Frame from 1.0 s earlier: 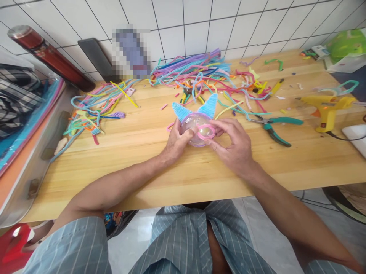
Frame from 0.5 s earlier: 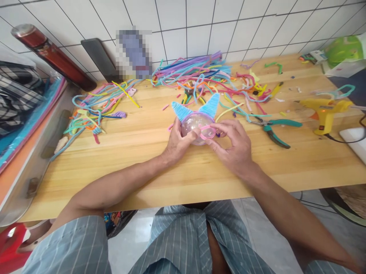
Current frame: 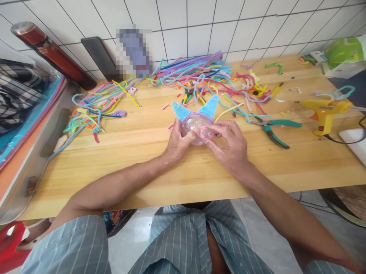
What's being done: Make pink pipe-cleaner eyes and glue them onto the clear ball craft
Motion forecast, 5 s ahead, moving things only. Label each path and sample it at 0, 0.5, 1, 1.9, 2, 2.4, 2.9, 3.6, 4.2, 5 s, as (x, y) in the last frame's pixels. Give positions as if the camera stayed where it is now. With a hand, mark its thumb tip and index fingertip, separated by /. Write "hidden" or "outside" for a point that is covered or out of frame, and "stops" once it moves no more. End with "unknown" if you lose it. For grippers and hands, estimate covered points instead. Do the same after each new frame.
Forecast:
pink pipe-cleaner eye loop: (206, 132) (204, 134) (204, 136) (206, 131) (205, 133) (205, 133) (204, 134) (207, 132) (209, 129) (210, 123)
right hand: (203, 137)/(203, 127) (204, 137)/(202, 130) (205, 138)/(201, 133) (205, 136)/(206, 125) (205, 136)/(204, 127) (205, 137)/(203, 129) (205, 136)/(202, 129) (205, 137)/(205, 126) (209, 139)/(213, 122) (209, 135)/(212, 116)

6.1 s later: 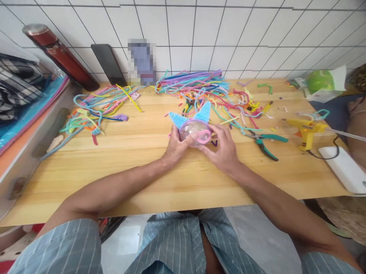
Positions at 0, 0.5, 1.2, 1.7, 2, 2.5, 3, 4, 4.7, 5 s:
clear ball craft with blue ears: (194, 132) (197, 131) (199, 133) (199, 133) (199, 132) (202, 131) (201, 131) (195, 118) stops
pink pipe-cleaner eye loop: (203, 137) (206, 130) (209, 135) (208, 134) (209, 135) (213, 132) (211, 131) hidden hidden hidden
pink pipe-cleaner eye loop: (172, 135) (172, 135) (172, 135) (172, 135) (172, 135) (172, 135) (172, 135) (172, 135) (178, 139) (190, 157)
left hand: (197, 132)/(187, 122) (201, 136)/(189, 124) (201, 141)/(191, 128) (204, 141)/(192, 127) (205, 142)/(191, 125) (206, 145)/(197, 124) (203, 148)/(192, 121) (161, 132)/(158, 139) (173, 142)/(174, 144) (186, 151)/(182, 144)
right hand: (199, 145)/(208, 122) (209, 137)/(210, 125) (211, 135)/(210, 132) (217, 132)/(215, 131) (210, 140)/(217, 123) (200, 145)/(209, 116) (200, 146)/(207, 118) (226, 124)/(229, 116) (220, 128)/(219, 122) (208, 118)/(212, 106)

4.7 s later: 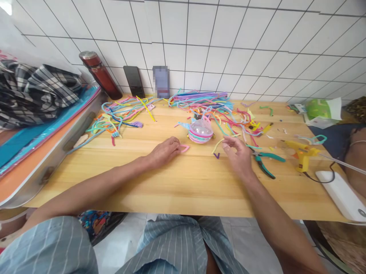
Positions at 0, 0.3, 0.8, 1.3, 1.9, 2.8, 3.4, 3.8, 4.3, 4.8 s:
clear ball craft with blue ears: (201, 131) (201, 131) (202, 136) (202, 149) (203, 155) (203, 155) (199, 156) stops
pink pipe-cleaner eye loop: (184, 148) (194, 165) (205, 172) stops
left hand: (179, 151)/(180, 153) (191, 160)/(187, 154) (203, 141)/(198, 137) (197, 157)/(198, 125) (198, 159)/(195, 132) (201, 151)/(214, 147) (201, 150)/(208, 152) (201, 147)/(208, 153) (201, 148)/(207, 150) (202, 150)/(207, 150)
right hand: (222, 143)/(222, 137) (212, 133)/(216, 123) (203, 143)/(206, 124) (201, 163)/(206, 137) (203, 166)/(208, 141) (201, 167)/(205, 139) (200, 167)/(202, 139) (200, 166)/(202, 139) (201, 164)/(207, 140) (202, 164)/(204, 149)

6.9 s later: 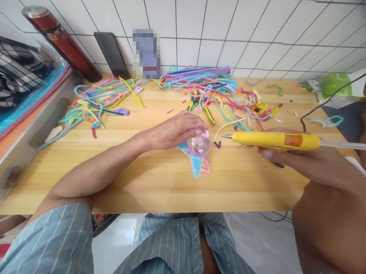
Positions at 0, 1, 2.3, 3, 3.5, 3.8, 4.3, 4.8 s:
yellow hot glue gun: (276, 141) (249, 141) (246, 140) (244, 140) (246, 139) stops
right hand: (257, 152)/(256, 149) (236, 149)/(238, 148) (234, 147)/(234, 151) (235, 148)/(232, 148) (235, 147)/(232, 148) (234, 148)/(232, 147) (234, 148)/(234, 151) (234, 149)/(238, 154)

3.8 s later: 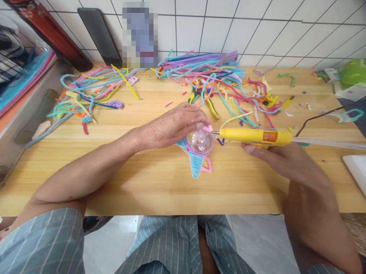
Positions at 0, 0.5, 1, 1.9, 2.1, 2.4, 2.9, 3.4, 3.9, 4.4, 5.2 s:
pink pipe-cleaner eye loop: (208, 128) (208, 129) (207, 130) (206, 129) (207, 130) (207, 129) (207, 129) (207, 130) (201, 123) (198, 126) (198, 126)
yellow hot glue gun: (256, 136) (255, 137) (257, 137) (262, 137) (262, 138) (262, 137) (262, 137) (263, 138) (281, 127) (257, 113) (255, 120)
left hand: (208, 127)/(210, 132) (208, 128)/(210, 133) (208, 127)/(210, 134) (208, 126)/(212, 133) (207, 126)/(212, 133) (207, 126)/(212, 133) (206, 126)/(212, 133) (207, 126)/(212, 133) (200, 123)/(208, 127) (204, 114)/(200, 112) (316, 164)/(273, 173)
right hand: (241, 147)/(239, 145) (241, 147)/(240, 149) (241, 147)/(244, 153) (241, 147)/(247, 148) (239, 147)/(245, 148) (240, 149)/(247, 147) (240, 148)/(245, 148) (239, 147)/(246, 148) (259, 139)/(255, 135) (248, 122)/(246, 114) (249, 126)/(257, 98)

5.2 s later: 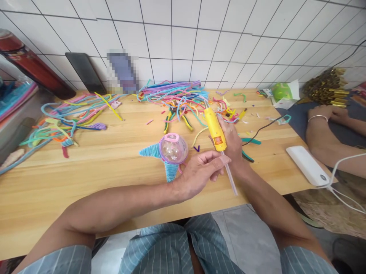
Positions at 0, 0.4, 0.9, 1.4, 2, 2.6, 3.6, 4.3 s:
yellow hot glue gun: (215, 129) (215, 130) (216, 130) (217, 131) (217, 132) (217, 132) (222, 128) (230, 125)
left hand: (239, 153)/(228, 166) (235, 153)/(226, 164) (237, 153)/(226, 164) (235, 153)/(225, 164) (235, 155)/(223, 169) (236, 155)/(223, 168) (250, 191)/(240, 186) (173, 150)/(182, 133)
right hand: (212, 134)/(213, 113) (213, 134)/(215, 115) (213, 134)/(216, 116) (214, 134)/(214, 116) (211, 137)/(212, 120) (213, 135)/(211, 121) (211, 134)/(210, 132) (220, 135)/(218, 133)

